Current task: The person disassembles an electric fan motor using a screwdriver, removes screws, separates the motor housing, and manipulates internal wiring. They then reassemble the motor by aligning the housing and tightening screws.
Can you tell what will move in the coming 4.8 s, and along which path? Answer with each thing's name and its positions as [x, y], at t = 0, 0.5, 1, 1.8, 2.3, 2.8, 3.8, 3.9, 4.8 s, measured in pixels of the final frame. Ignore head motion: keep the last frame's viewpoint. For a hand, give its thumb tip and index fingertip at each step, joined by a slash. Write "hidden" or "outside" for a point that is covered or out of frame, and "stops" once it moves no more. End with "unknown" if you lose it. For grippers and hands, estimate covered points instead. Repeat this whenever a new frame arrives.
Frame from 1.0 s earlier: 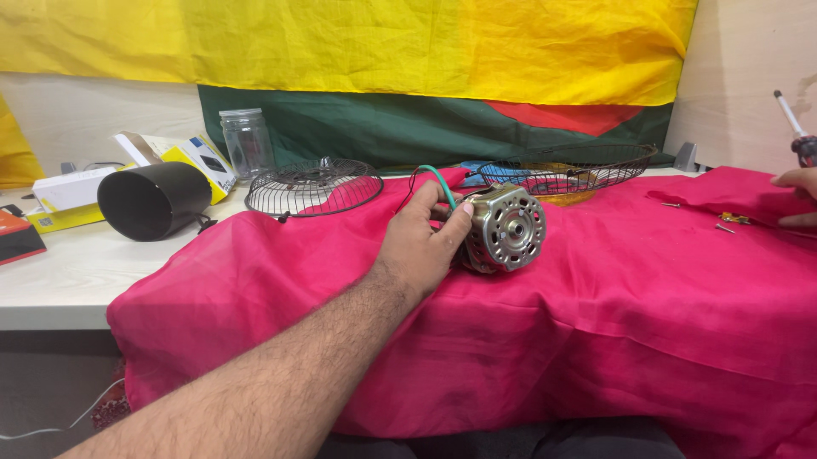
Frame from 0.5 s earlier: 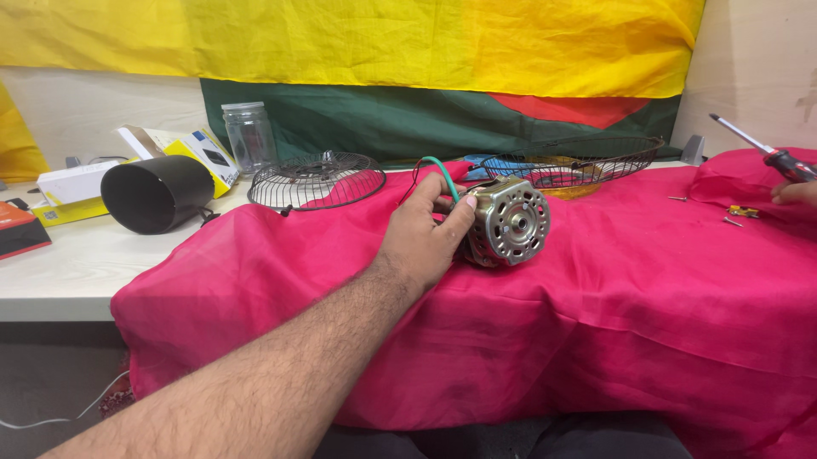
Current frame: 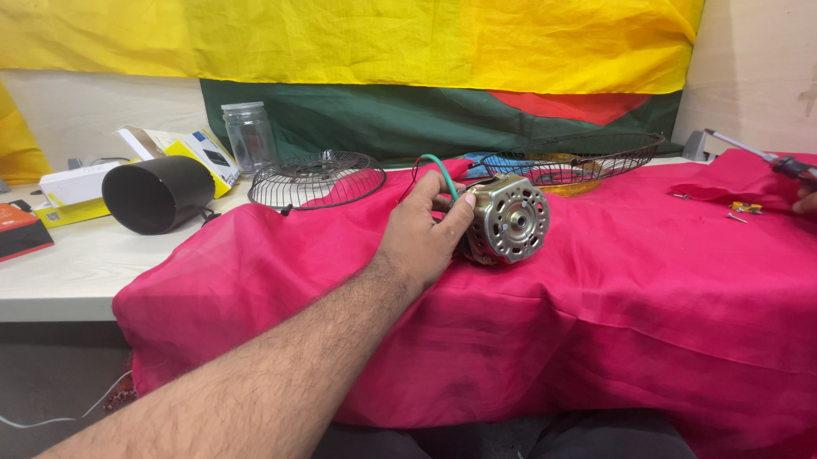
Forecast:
metal fan motor with wires: [506, 221] [505, 220] [504, 220] [504, 221] [505, 222] [505, 220] [497, 219] [495, 218] [508, 202]
red and black screwdriver: [774, 161] [752, 159] [731, 158] [716, 149] [749, 104] [789, 50] [563, 137] [544, 142] [561, 158]
right hand: [759, 211]/[764, 198] [746, 194]/[747, 178] [730, 203]/[736, 187] [723, 202]/[730, 189] [736, 185]/[750, 176] [738, 182]/[756, 179] [522, 190]/[525, 189] [506, 189]/[501, 188] [525, 188]/[505, 187]

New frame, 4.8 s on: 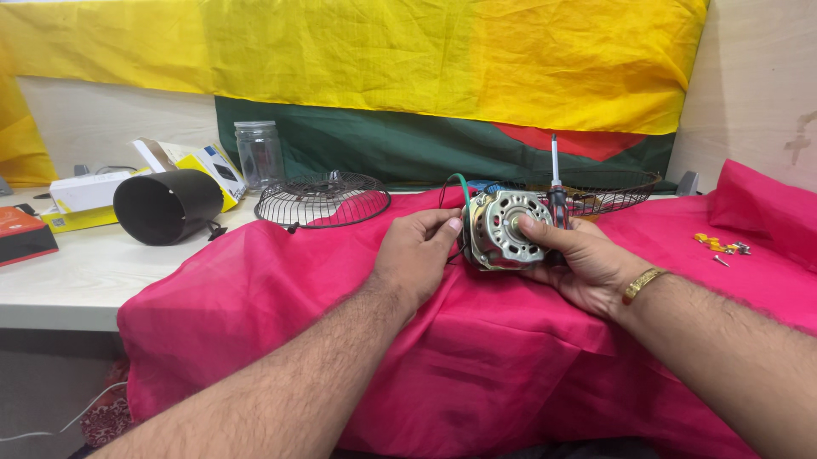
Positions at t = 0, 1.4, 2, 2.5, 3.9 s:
metal fan motor with wires: [506, 231] [536, 210] [537, 208] [527, 216] [504, 240]
red and black screwdriver: [557, 191] [582, 228] [580, 232] [573, 224] [574, 178]
left hand: [457, 220]/[466, 214] [475, 265]/[473, 242] [467, 241]/[453, 220] [468, 238]/[471, 210] [474, 231]/[475, 203]
right hand: [523, 218]/[504, 216] [581, 181]/[538, 195] [578, 179]/[539, 197] [566, 188]/[528, 200] [524, 254]/[541, 222]

